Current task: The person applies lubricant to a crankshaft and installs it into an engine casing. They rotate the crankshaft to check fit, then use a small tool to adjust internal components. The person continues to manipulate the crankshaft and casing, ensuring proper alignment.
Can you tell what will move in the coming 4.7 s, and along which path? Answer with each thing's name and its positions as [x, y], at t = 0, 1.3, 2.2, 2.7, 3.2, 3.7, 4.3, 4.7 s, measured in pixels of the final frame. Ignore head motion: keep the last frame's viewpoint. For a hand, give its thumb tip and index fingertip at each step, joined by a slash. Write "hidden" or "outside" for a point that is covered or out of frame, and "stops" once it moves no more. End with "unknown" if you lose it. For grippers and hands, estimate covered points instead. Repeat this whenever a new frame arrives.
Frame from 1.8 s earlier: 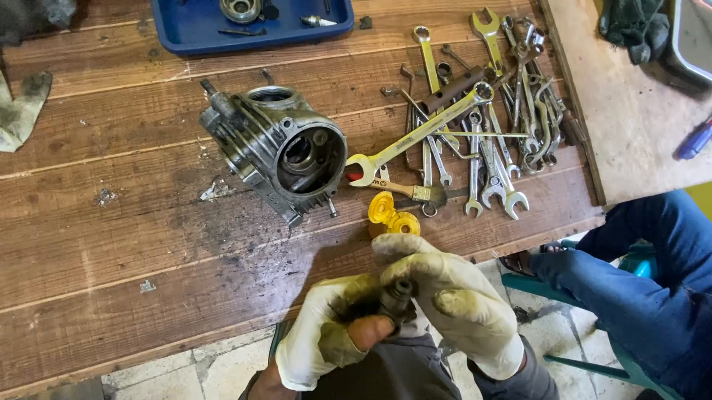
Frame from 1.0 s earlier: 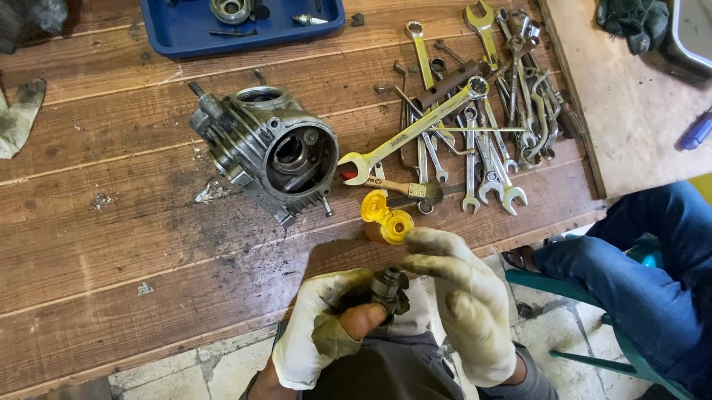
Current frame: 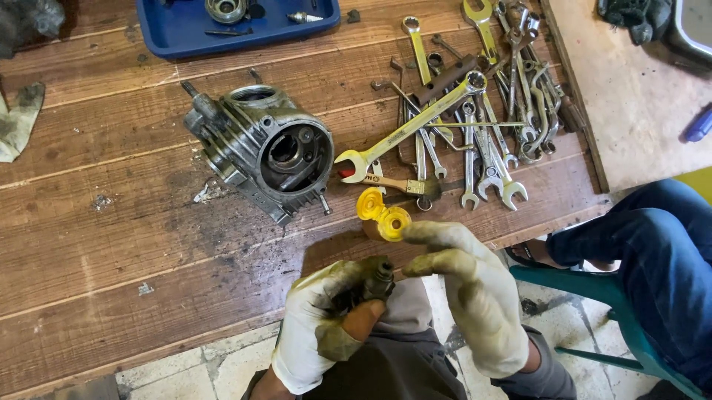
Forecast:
steel camshaft with bearing: [377, 282] [380, 284] [387, 295] [369, 289] [370, 310] [357, 299] [342, 300] [341, 295]
oil bottle with yellow flip cap: [385, 224] [385, 224] [385, 224] [385, 224] [385, 224] [385, 224] [447, 152] outside
left hand: [380, 301]/[382, 259] [381, 302]/[388, 269] [382, 312]/[397, 285] [364, 304]/[383, 276] [354, 306]/[389, 310] [338, 304]/[368, 294] [328, 305]/[362, 301] [329, 294]/[358, 288]
right hand: [470, 298]/[408, 255] [438, 313]/[394, 268] [449, 261]/[410, 232] [412, 345]/[377, 286] [423, 326]/[391, 277] [426, 253]/[442, 232] [410, 161]/[487, 90] outside

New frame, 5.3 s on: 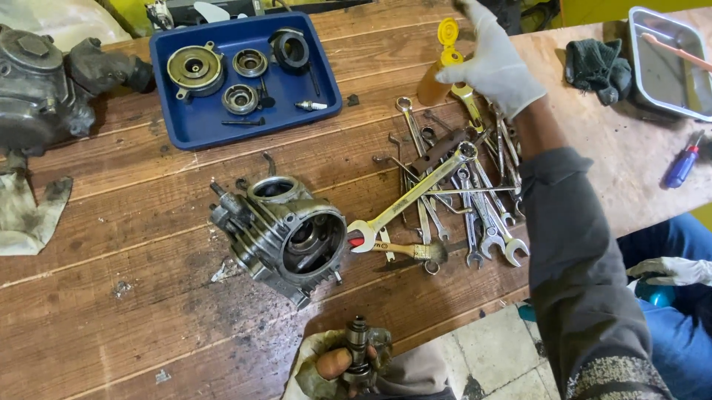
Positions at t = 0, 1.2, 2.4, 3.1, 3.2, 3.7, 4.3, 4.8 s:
steel camshaft with bearing: [358, 350] [363, 339] [356, 291] [376, 298] [379, 299] [382, 307] [383, 321] [381, 323]
oil bottle with yellow flip cap: [441, 77] [439, 74] [439, 100] stops
left hand: [349, 349]/[374, 334] [355, 339]/[380, 341] [351, 305]/[368, 279] [369, 307]/[388, 280] [369, 307]/[388, 282] [383, 325]/[371, 312] [390, 338]/[376, 309] [389, 338]/[375, 308]
right hand: [437, 74]/outside [444, 77]/[453, 32] [420, 329]/[459, 266] [400, 326]/[428, 298] [402, 327]/[430, 298] [413, 329]/[436, 285] [402, 359]/[434, 292] [418, 331]/[431, 281]

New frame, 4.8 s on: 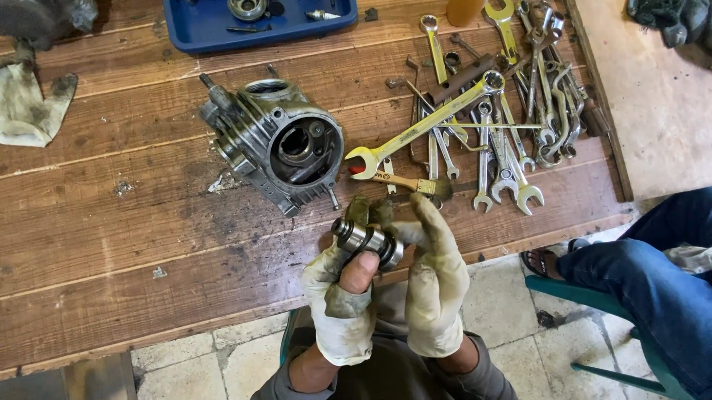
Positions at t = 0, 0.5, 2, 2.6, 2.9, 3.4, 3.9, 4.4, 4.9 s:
steel camshaft with bearing: [368, 241] [369, 240] [367, 243] [370, 242] [363, 230] [372, 230] [352, 223] [349, 205] [314, 158]
left hand: [373, 255]/[365, 228] [372, 253]/[367, 229] [370, 253]/[368, 231] [372, 251]/[371, 231] [348, 225]/[376, 210] [357, 221]/[379, 205] [345, 227]/[359, 206] [335, 220]/[348, 197] [323, 217]/[327, 181]
right hand: [408, 257]/[428, 208] [376, 270]/[426, 219] [377, 263]/[416, 225] [380, 256]/[418, 223] [374, 268]/[433, 220] [370, 254]/[422, 215] [375, 248]/[390, 233] [367, 224]/[387, 209] [328, 176]/[344, 159]

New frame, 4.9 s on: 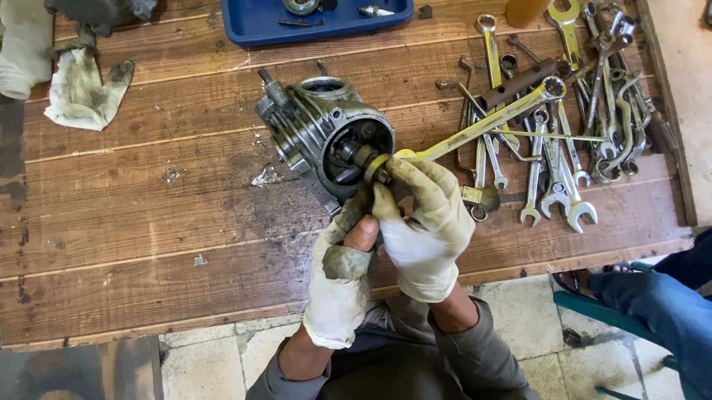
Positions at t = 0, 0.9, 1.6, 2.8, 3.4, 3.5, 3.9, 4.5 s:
steel camshaft with bearing: [367, 161] [348, 155] [348, 147] [343, 161] [343, 151] stops
left hand: [374, 224]/[377, 185] [326, 195]/[238, 159] [335, 184]/[293, 152] [318, 163]/[281, 132] [327, 184]/[322, 161] [334, 184]/[325, 163] [330, 176]/[280, 146] [328, 178]/[321, 155]
right hand: [379, 181]/[399, 165] [350, 164]/[359, 148] [350, 160]/[360, 143] [367, 157]/[388, 108] [358, 154]/[361, 140] [358, 156]/[360, 134] [363, 158]/[359, 135] [342, 150]/[352, 139]

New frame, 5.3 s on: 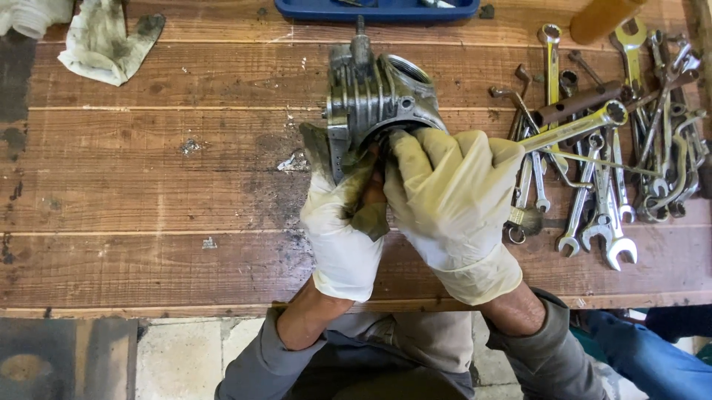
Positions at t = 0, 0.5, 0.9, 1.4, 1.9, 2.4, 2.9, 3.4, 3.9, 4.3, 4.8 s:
steel camshaft with bearing: [384, 141] [384, 143] [386, 145] [396, 149] [400, 147] [400, 146] [400, 146] [403, 149] [400, 148] stops
left hand: [374, 181]/[374, 153] [376, 175]/[371, 163] [374, 169]/[370, 159] [371, 168]/[371, 154] [382, 166]/[375, 149] [382, 165]/[374, 144] [387, 164]/[378, 145] [382, 162]/[378, 144] [379, 161]/[376, 144] [381, 162]/[373, 144] [373, 160]/[368, 143]
right hand: [399, 155]/[402, 140] [393, 161]/[402, 141] [398, 151]/[401, 139] [423, 171]/[481, 124] [415, 157]/[446, 109] [414, 156]/[446, 113] stops

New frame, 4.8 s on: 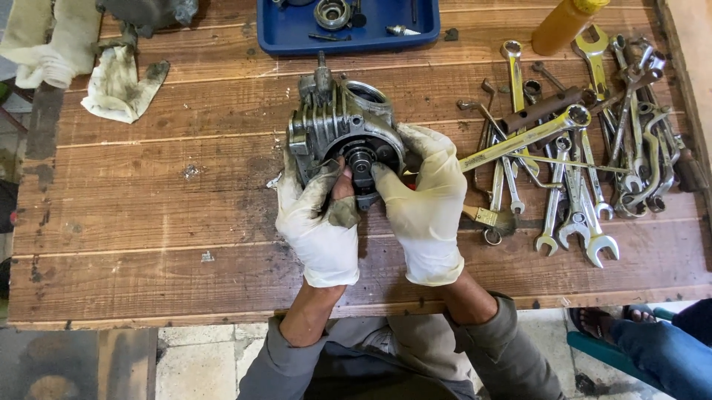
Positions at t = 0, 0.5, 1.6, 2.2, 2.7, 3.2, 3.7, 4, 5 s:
steel camshaft with bearing: [360, 162] [358, 153] [358, 158] [377, 154] [375, 156] [371, 155] stops
finned metal engine casing (cylinder head): [344, 132] [348, 127] [341, 130] [346, 148] [358, 149] stops
left hand: [341, 171]/[334, 156] [346, 173]/[339, 155] [341, 171]/[269, 119] [310, 164]/[249, 110] [361, 85]/[370, 69] [369, 81]/[363, 100] [364, 80]/[366, 93] [368, 76]/[336, 112] [366, 73]/[333, 110]
right hand: [381, 162]/[401, 129] [367, 163]/[359, 149] [360, 168]/[369, 156] [381, 165]/[383, 151] [375, 168]/[384, 149] [376, 167]/[369, 139] [372, 166]/[366, 142] [374, 170]/[369, 141] [374, 167]/[368, 148]

